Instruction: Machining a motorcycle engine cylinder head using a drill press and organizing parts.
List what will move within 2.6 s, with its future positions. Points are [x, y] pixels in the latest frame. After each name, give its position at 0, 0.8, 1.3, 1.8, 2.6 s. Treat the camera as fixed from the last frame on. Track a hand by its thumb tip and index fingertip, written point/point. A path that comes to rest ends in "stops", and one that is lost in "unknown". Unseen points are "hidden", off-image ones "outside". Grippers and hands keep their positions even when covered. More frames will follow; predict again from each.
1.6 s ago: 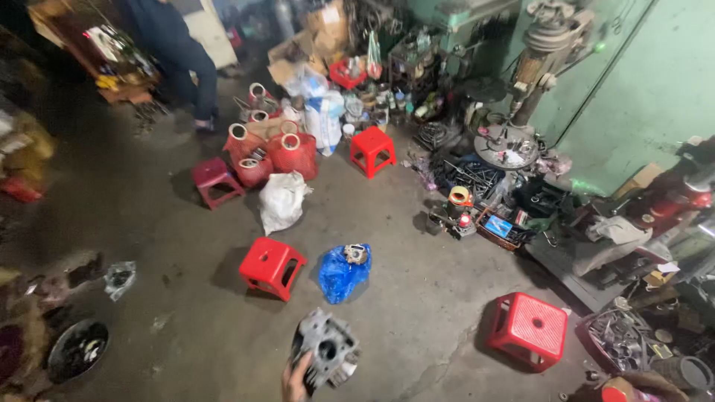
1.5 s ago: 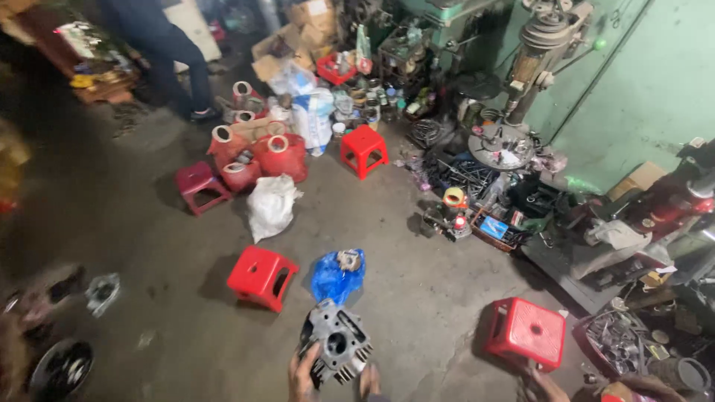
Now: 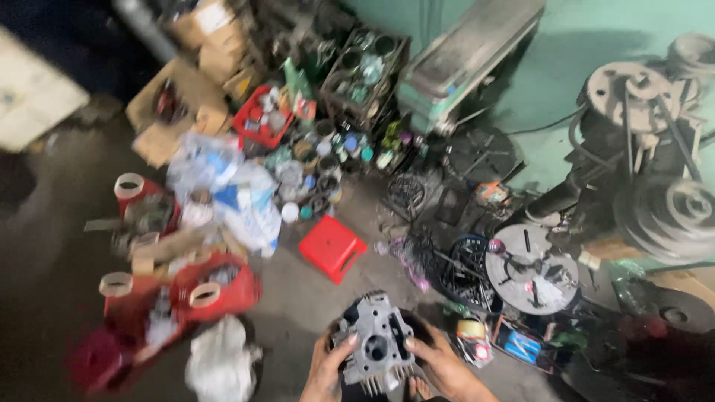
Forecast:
finned metal cylinder head: [374, 342] [409, 218] [430, 220] [444, 234] [447, 261]
left hand: [352, 341]/[357, 321] [399, 204]/[403, 170] [451, 210]/[422, 157] [448, 259]/[457, 241] [434, 277]/[431, 264]
right hand: [409, 345]/[402, 319] [427, 263]/[448, 222] [448, 258]/[441, 216] [452, 263]/[442, 244] [446, 281]/[471, 256]

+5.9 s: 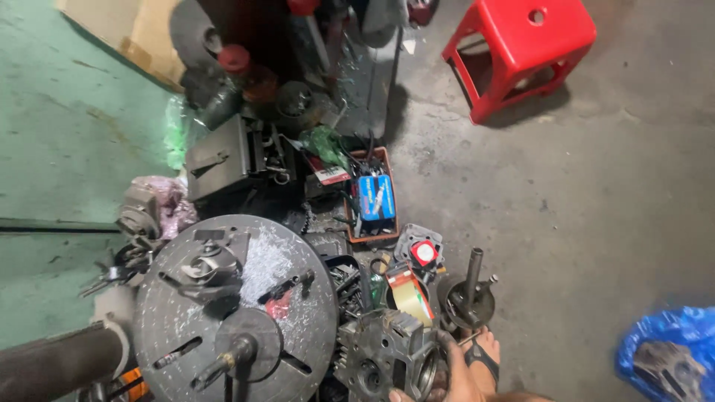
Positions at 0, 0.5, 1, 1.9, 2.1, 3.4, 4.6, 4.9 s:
finned metal cylinder head: [389, 360] [369, 383] outside outside outside [225, 335] [188, 385] [184, 399]
metal support post with round base: [240, 349] [240, 349] [240, 349] [240, 349] [240, 349] [240, 349] [248, 365] [265, 368]
right hand: [393, 396]/[436, 333] outside/[421, 354] outside outside outside [244, 342]/[269, 312] [221, 400]/[236, 353] outside/[268, 345]

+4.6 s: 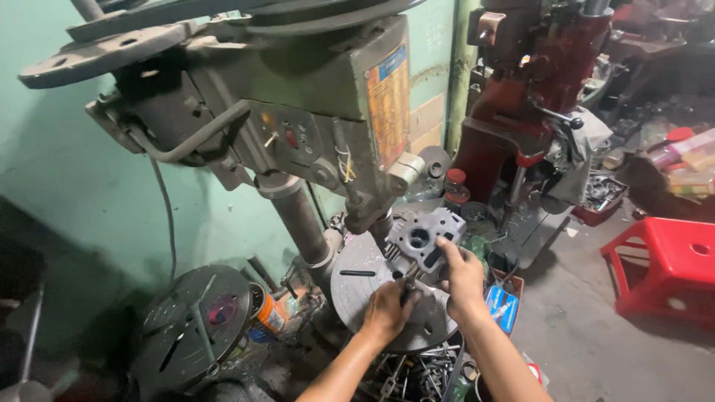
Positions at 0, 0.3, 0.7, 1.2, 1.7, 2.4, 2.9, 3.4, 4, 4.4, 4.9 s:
finned metal cylinder head: [425, 239] [419, 243] [399, 249] [389, 250] [388, 252] [387, 255] [386, 252] [382, 250] [380, 247] stops
metal support post with round base: [407, 290] [415, 298] [414, 302] [387, 298] [388, 299] [393, 296] [388, 295] [388, 292] [384, 286] stops
left hand: [417, 296]/[409, 290] [431, 299]/[422, 295] [427, 304]/[419, 306] [397, 299]/[385, 292] [396, 294]/[392, 292] [396, 288]/[390, 286] [398, 286]/[379, 289] [399, 287]/[380, 290] [266, 197]/[278, 215] [247, 135]/[246, 161] [319, 212]/[323, 208]
right hand: [445, 244]/[442, 248] [429, 240]/[459, 254] [406, 237]/[425, 261] [407, 234]/[397, 240] [405, 232]/[398, 238] [404, 236]/[403, 224] [399, 239]/[402, 223] [396, 235]/[401, 225] [395, 235]/[399, 227] [391, 234]/[396, 225] [387, 234]/[394, 224]

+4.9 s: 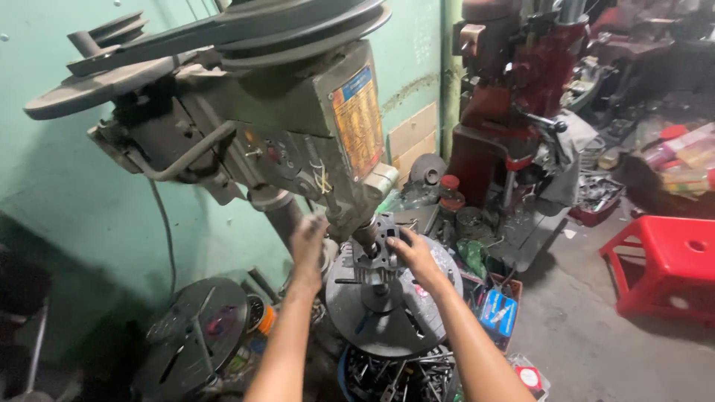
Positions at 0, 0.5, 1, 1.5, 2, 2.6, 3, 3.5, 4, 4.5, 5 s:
drill press feed lever with green knob: hidden hidden hidden hidden outside [435, 71] [439, 101] [441, 123] stops
left hand: [319, 220]/[322, 217] [351, 232]/[361, 233] [356, 227]/[365, 229] [357, 225]/[367, 227] [356, 225]/[367, 226] [326, 224]/[346, 229] [340, 237]/[347, 224] [337, 234]/[341, 226] [336, 239]/[343, 228] [338, 239]/[347, 230] [337, 242]/[337, 233]
right hand: [386, 239]/[393, 230] [422, 180]/[415, 194] outside outside outside [458, 9]/[466, 22] [465, 76]/[480, 77] [470, 102]/[483, 114] stops

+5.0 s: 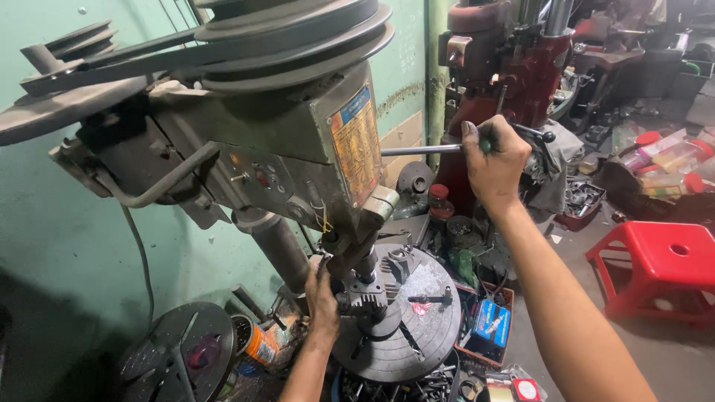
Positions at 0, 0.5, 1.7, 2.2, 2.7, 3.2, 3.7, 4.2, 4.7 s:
drill press feed lever with green knob: [433, 150] [433, 150] [357, 60] [353, 59] [378, 63] [430, 133] [431, 144] stops
right hand: [467, 127]/[478, 139] [468, 128]/[477, 140] outside outside outside [470, 106]/[475, 106] [476, 127]/[475, 128] stops

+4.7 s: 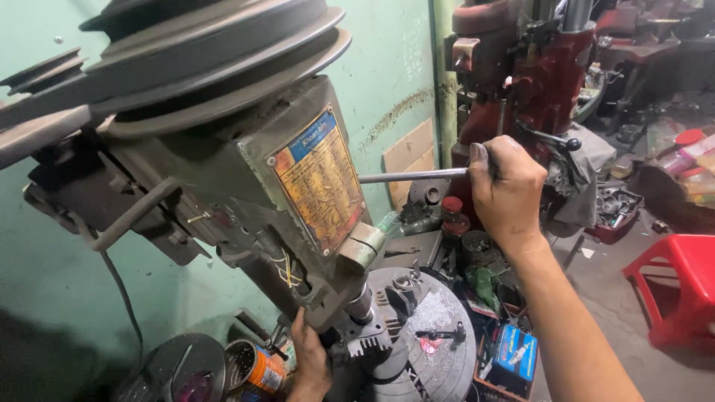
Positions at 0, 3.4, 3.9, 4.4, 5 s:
finned metal cylinder head: [362, 327] hidden hidden hidden [370, 349]
drill press feed lever with green knob: [422, 174] [386, 106] [419, 179] [420, 184] [420, 185]
right hand: [479, 151]/[479, 157] [420, 20]/[419, 6] [469, 156]/[473, 170] [479, 159]/[474, 176] [481, 163]/[477, 171]

